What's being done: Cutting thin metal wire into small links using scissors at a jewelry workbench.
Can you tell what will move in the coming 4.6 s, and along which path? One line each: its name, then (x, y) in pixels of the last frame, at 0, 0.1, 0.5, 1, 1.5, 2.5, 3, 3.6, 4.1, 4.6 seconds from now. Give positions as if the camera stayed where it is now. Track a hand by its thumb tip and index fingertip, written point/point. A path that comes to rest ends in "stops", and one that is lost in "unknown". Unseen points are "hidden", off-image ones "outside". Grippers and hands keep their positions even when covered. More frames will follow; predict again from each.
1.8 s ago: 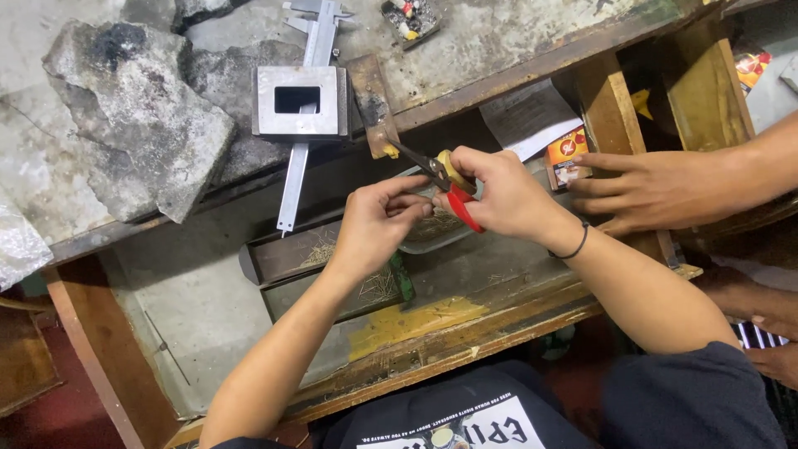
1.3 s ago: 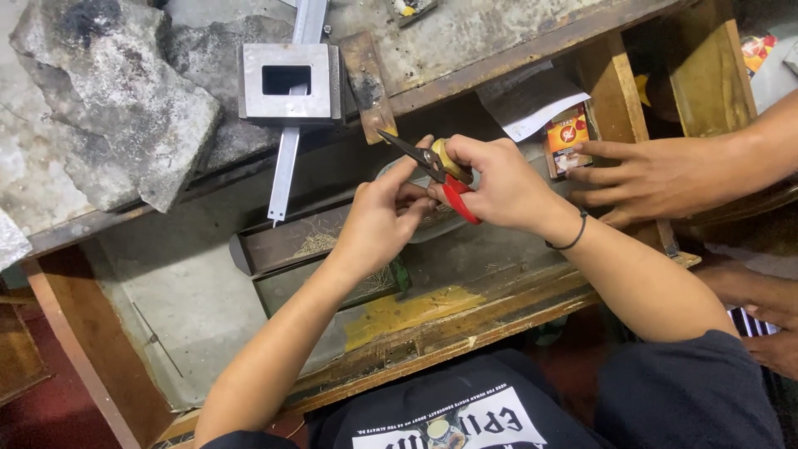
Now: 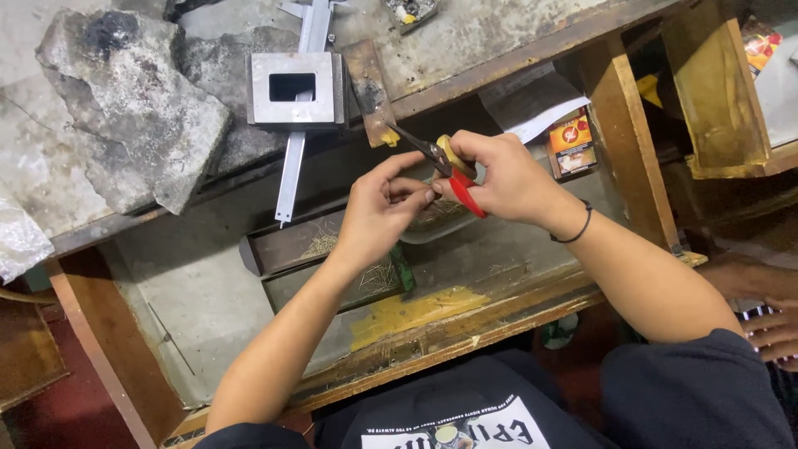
scissors with red and yellow handles: (443, 163) (444, 166) (455, 147) (431, 235) (418, 314) (449, 236) (409, 242) (426, 243) (426, 242) (438, 230)
small bunch of thin wires: (430, 186) (431, 186) (445, 171) hidden hidden (421, 231) (417, 222) (411, 211) (409, 209) (401, 201)
left hand: (430, 195)/(426, 154) (430, 191)/(427, 155) (444, 173)/(440, 139) (423, 197)/(401, 146) (410, 270)/(399, 237) (420, 229)/(410, 219) (412, 210)/(403, 199) (416, 212)/(408, 198) (415, 210)/(409, 195) (411, 206)/(410, 187)
right hand: (439, 186)/(454, 176) (443, 188)/(459, 174) (445, 189)/(468, 166) (424, 198)/(440, 203) (435, 260)/(431, 276) (462, 228)/(471, 219) (416, 226)/(426, 219) (401, 229)/(413, 221) (400, 229)/(414, 221) (405, 218)/(420, 208)

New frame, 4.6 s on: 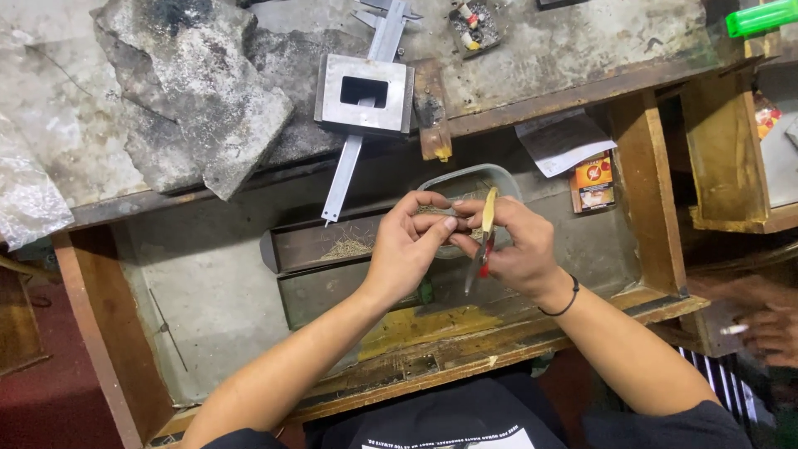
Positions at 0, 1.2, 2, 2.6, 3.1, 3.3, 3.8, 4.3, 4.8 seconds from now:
scissors with red and yellow handles: (483, 247) (472, 271) (489, 246) (431, 226) (404, 231) (395, 231) (370, 232) (360, 226) (360, 217)
small bunch of thin wires: (446, 215) (452, 230) (441, 244) (388, 256) (366, 251) (359, 249) (336, 250) stops
left hand: (456, 221)/(454, 202) (457, 235)/(457, 208) (433, 249)/(440, 243) (380, 267)/(382, 265) (366, 262)/(366, 251) (360, 257)/(359, 249) (342, 256)/(341, 254) (337, 254)/(336, 258) (334, 253)/(331, 258)
right hand: (450, 232)/(469, 223) (443, 247)/(462, 246) (450, 250)/(470, 235) (398, 245)/(408, 227) (373, 242)/(385, 230) (366, 242)/(376, 230) (342, 248)/(353, 232) (338, 240)/(345, 226) (334, 239)/(343, 222)

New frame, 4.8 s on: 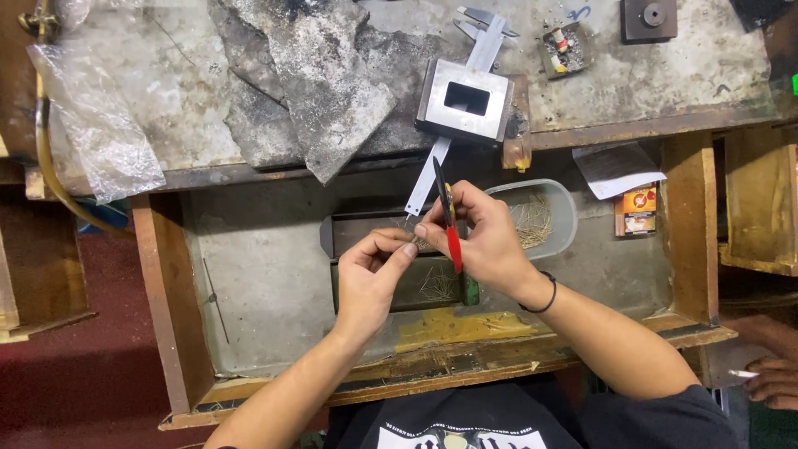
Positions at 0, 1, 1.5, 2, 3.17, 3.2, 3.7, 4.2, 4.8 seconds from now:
scissors with red and yellow handles: (449, 215) (515, 225) (515, 230) (515, 229) (492, 259) (492, 258) (524, 282) (513, 309) (515, 265)
small bunch of thin wires: (414, 239) (409, 224) stops
right hand: (421, 232)/(431, 218) (494, 239)/(505, 227) (493, 239)/(505, 229) (492, 239)/(504, 229) (492, 289)/(510, 279) (490, 288)/(508, 278) (516, 304)/(546, 292) (502, 336)/(556, 320) (519, 290)/(540, 284)

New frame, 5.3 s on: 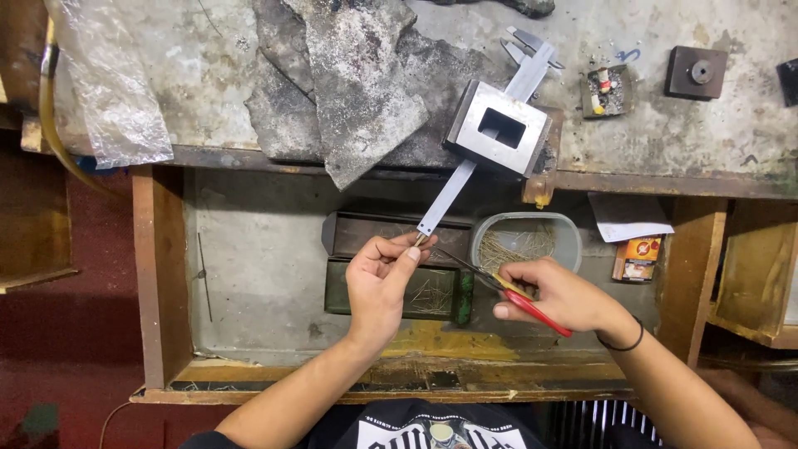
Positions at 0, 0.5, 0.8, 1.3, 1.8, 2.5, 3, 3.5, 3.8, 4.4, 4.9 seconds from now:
scissors with red and yellow handles: (496, 283) (487, 278) (481, 275) (477, 271) (476, 269) (467, 288) (466, 300) (455, 299) (455, 300) (516, 293) (681, 259)
small bunch of thin wires: (419, 241) (419, 240) (419, 240) (418, 240) (418, 241) (413, 259) (410, 269) (404, 261) hidden hidden hidden
left hand: (416, 249)/(412, 256) (415, 248)/(411, 254) (415, 248)/(410, 253) (417, 249)/(412, 254) (417, 250)/(411, 254) (412, 267)/(407, 274) (410, 273)/(402, 282) (405, 267)/(401, 271) (401, 267)/(396, 267) (426, 297)/(430, 282) (503, 258)/(506, 261)
right hand: (493, 312)/(514, 306) (482, 304)/(503, 297) (474, 303)/(496, 293) (470, 300)/(489, 291) (469, 299)/(487, 290) (462, 318)/(488, 315) (461, 323)/(487, 323) (443, 318)/(472, 328) (442, 322)/(473, 335) (502, 320)/(521, 324) (626, 262)/(630, 264)

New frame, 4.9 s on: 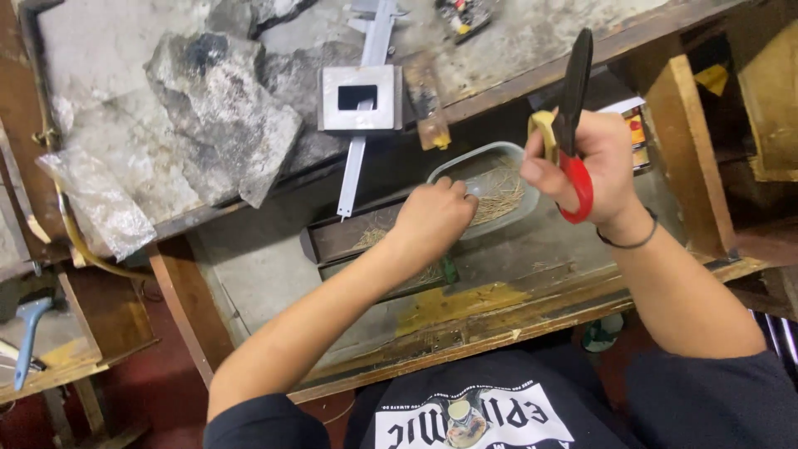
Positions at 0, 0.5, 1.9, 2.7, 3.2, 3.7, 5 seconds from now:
scissors with red and yellow handles: (564, 137) (552, 158) (511, 174) (504, 166) (460, 244) (420, 279) (391, 268)
small bunch of thin wires: hidden hidden (459, 199) (468, 190) (438, 228) (395, 247) (362, 237)
left hand: (457, 208)/(459, 209) (463, 195)/(463, 197) (447, 191)/(449, 180) (466, 197)/(467, 184) (435, 226)/(436, 216) (396, 248)/(404, 239) (366, 240)/(369, 232)
right hand: (507, 164)/(525, 163) (521, 163)/(540, 165) (472, 204)/(487, 192) (474, 191)/(484, 177) (427, 240)/(451, 228) (389, 261)/(406, 265) (361, 256)/(371, 254)

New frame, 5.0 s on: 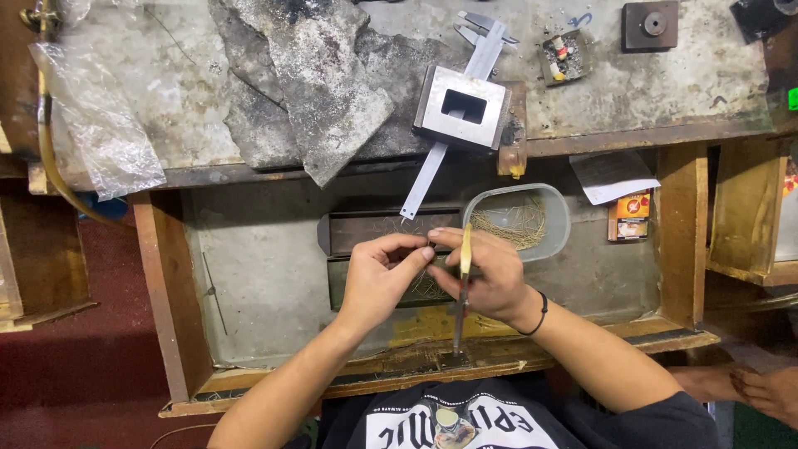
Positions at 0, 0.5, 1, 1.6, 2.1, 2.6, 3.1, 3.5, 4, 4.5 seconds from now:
scissors with red and yellow handles: (463, 284) (466, 284) (470, 226) (459, 209) (463, 207) (513, 211) (512, 211) (503, 225) (503, 255) (487, 254)
small bunch of thin wires: (431, 246) (434, 250) (421, 251) (405, 241) (409, 234) stops
left hand: (431, 250)/(433, 241) (433, 259)/(433, 253) (423, 262)/(421, 263) (408, 251)/(406, 252) (409, 244)/(408, 249) (408, 240)/(403, 244) stops
right hand: (429, 265)/(445, 266) (430, 264)/(451, 264) (429, 254)/(446, 242) (413, 237)/(433, 227) (425, 232)/(440, 224) (475, 229)/(492, 226) (475, 228)/(489, 225) (473, 241)/(480, 228) (496, 279)/(504, 266) (485, 281)/(501, 273)

